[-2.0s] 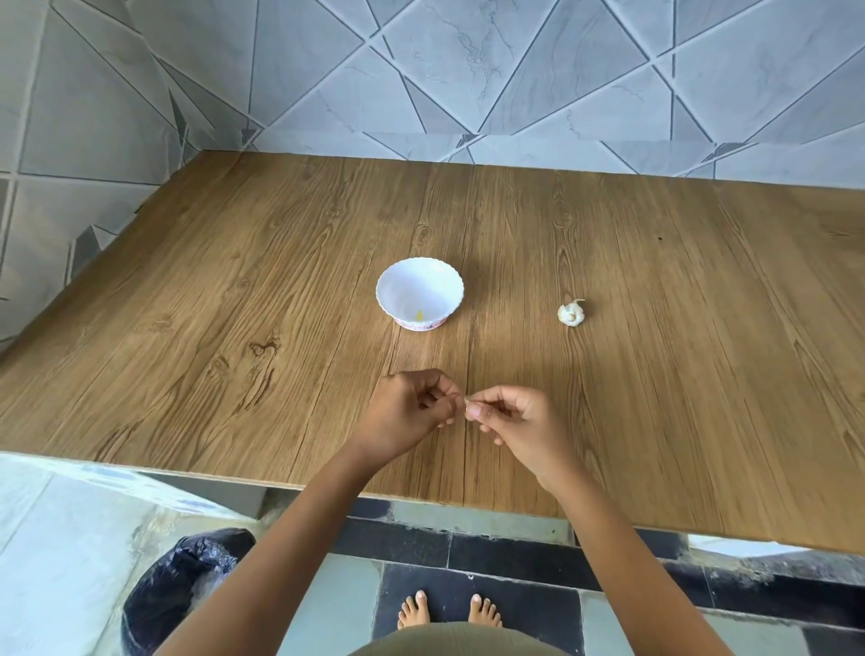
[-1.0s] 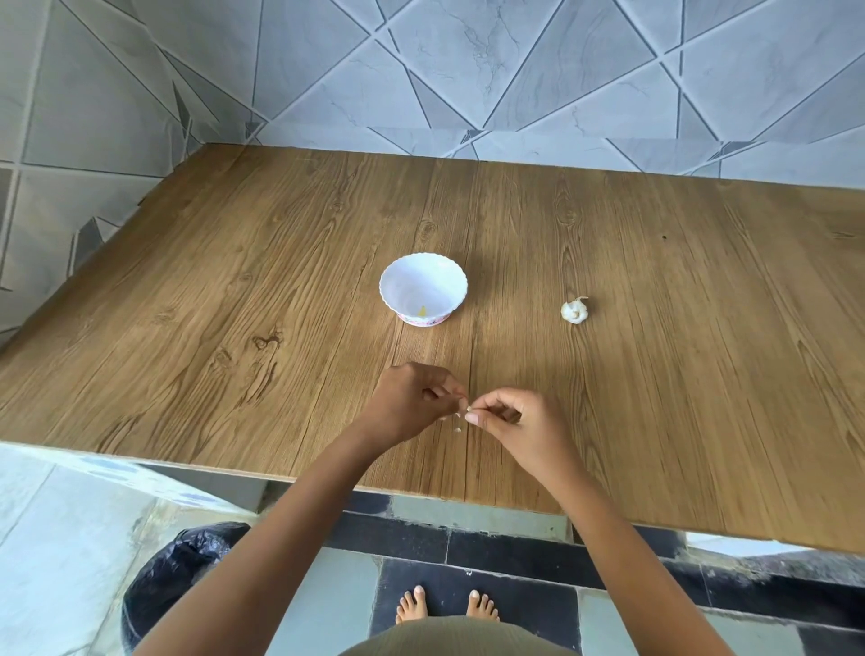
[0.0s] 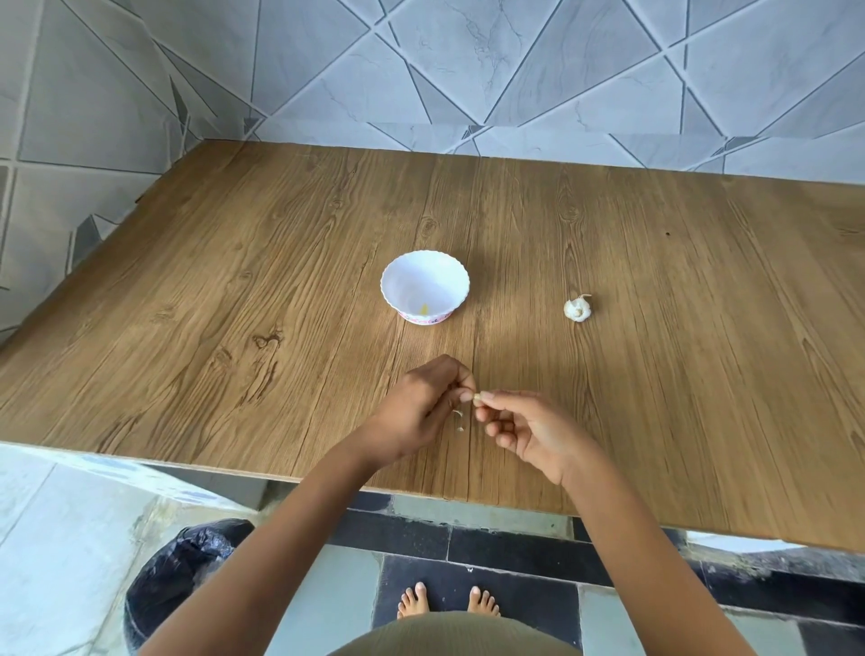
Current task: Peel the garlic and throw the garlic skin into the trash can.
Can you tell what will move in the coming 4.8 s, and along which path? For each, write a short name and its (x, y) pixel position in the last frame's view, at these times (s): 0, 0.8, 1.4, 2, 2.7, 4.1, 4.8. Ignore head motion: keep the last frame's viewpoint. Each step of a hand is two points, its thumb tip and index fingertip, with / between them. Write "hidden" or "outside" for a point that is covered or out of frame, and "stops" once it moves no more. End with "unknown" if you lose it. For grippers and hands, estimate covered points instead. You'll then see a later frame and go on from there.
left hand: (469, 382)/(466, 389) (460, 400)/(461, 405) (463, 391)/(470, 395) stops

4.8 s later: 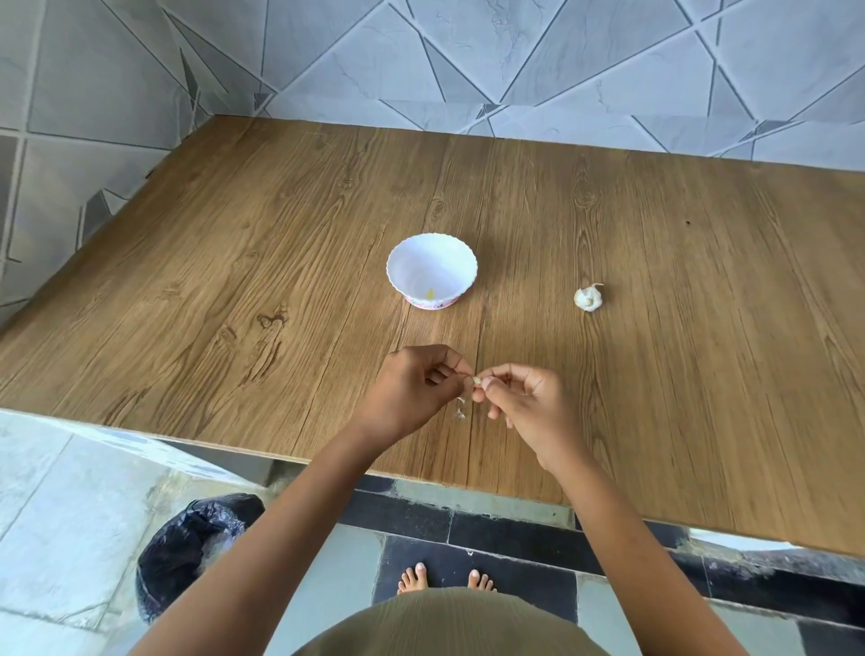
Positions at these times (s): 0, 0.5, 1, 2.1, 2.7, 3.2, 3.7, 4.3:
small garlic clove: (477, 381) (473, 377) (462, 372) (407, 356) stops
left hand: (467, 381)/(468, 376) (467, 379)/(468, 374) (455, 374)/(458, 375) (399, 356)/(399, 354) (422, 380)/(432, 372) (411, 381)/(426, 372) (401, 362)/(429, 356) (398, 364)/(433, 358)
right hand: (480, 381)/(476, 384) (477, 380)/(473, 383) (476, 387)/(473, 391) (466, 409)/(472, 380) (467, 414)/(467, 386) (453, 397)/(457, 399) (428, 407)/(412, 395) (414, 391)/(410, 388)

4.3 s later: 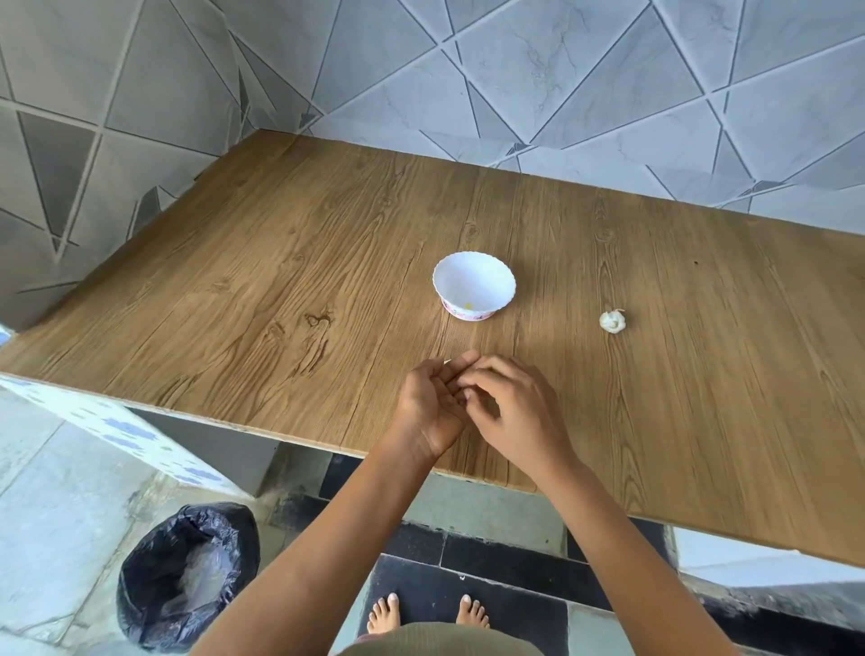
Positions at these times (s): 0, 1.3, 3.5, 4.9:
left hand: (443, 367)/(478, 363) (401, 353)/(438, 342) (142, 584)/(164, 568) (67, 491)/(73, 436)
right hand: (468, 389)/(460, 388) (499, 396)/(501, 375) (139, 585)/(142, 575) (143, 481)/(169, 427)

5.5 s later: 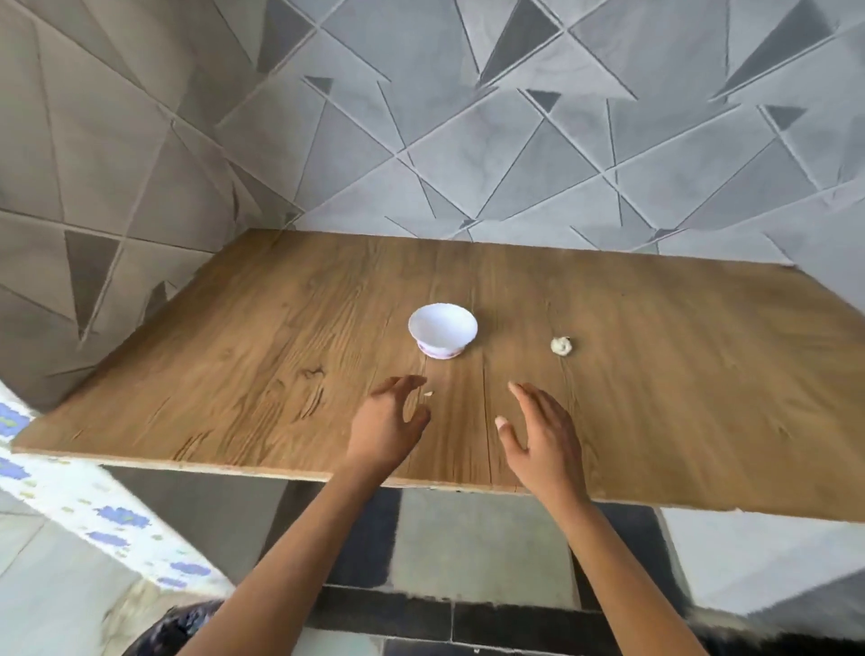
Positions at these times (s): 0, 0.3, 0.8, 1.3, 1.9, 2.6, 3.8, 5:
small garlic clove: (428, 394) (430, 394) (435, 368) hidden hidden hidden hidden hidden
white garlic bulb: (561, 346) (561, 346) (561, 346) (561, 346) (563, 342) (563, 357) (535, 375) (553, 353)
left hand: (427, 404)/(423, 378) (440, 391)/(443, 382) (437, 368)/(443, 368) (448, 331)/(447, 333) (559, 346)/(562, 331) (566, 372)/(563, 352) (538, 372)/(540, 365) (523, 391)/(529, 386)
right hand: (503, 416)/(512, 391) (508, 397)/(521, 382) (511, 397)/(521, 378) (510, 396)/(520, 381) (595, 382)/(608, 367) (577, 355)/(569, 347) (553, 375)/(549, 362) (525, 399)/(534, 376)

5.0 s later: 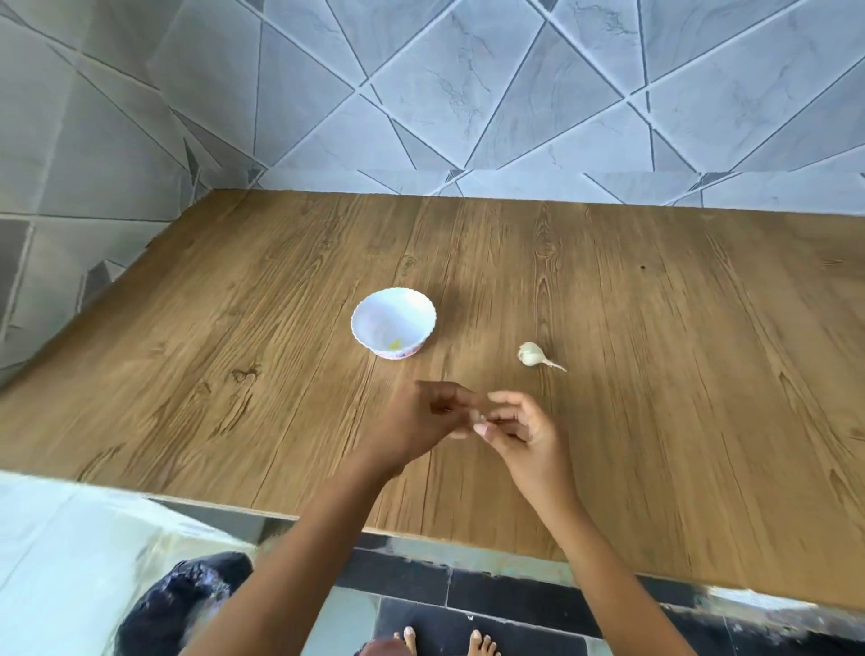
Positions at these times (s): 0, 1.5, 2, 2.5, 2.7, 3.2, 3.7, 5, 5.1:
plump garlic clove: (478, 418) (434, 421) (429, 427) (433, 424) (434, 426) (434, 413) (431, 414) (421, 418) (421, 418)
left hand: (473, 415)/(482, 408) (431, 423)/(432, 416) (427, 425)/(427, 429) (429, 424)/(425, 426) (429, 422)/(429, 421) (427, 417)/(431, 414) (413, 414)/(419, 417) (414, 424)/(417, 416) (414, 422)/(418, 411)
right hand: (475, 425)/(487, 398) (437, 429)/(435, 419) (428, 430)/(428, 434) (434, 424)/(430, 431) (436, 425)/(431, 432) (440, 407)/(432, 411) (441, 407)/(437, 413) (424, 414)/(418, 414) (422, 415)/(420, 413)

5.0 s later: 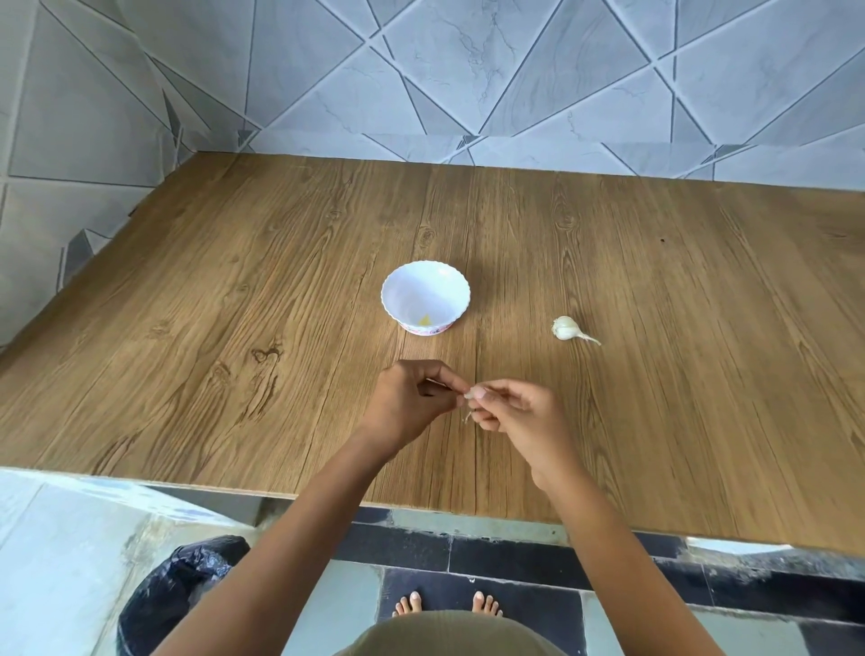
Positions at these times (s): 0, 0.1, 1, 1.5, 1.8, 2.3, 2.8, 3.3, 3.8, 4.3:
left hand: (461, 401)/(466, 393) (463, 399)/(466, 388) (460, 388)/(463, 394) (454, 392)/(456, 395) (458, 393)/(462, 394) (458, 388)/(460, 389) (454, 388)/(462, 397) (469, 390)/(464, 387) (467, 386)/(469, 398) (464, 380)/(469, 389)
right hand: (474, 391)/(468, 391) (473, 392)/(471, 390) (471, 396)/(467, 394) (463, 405)/(465, 392) (469, 394)/(462, 398) (476, 395)/(473, 399) (466, 398)/(464, 387) (476, 391)/(476, 376) (487, 388)/(481, 385) (478, 386)/(474, 386)

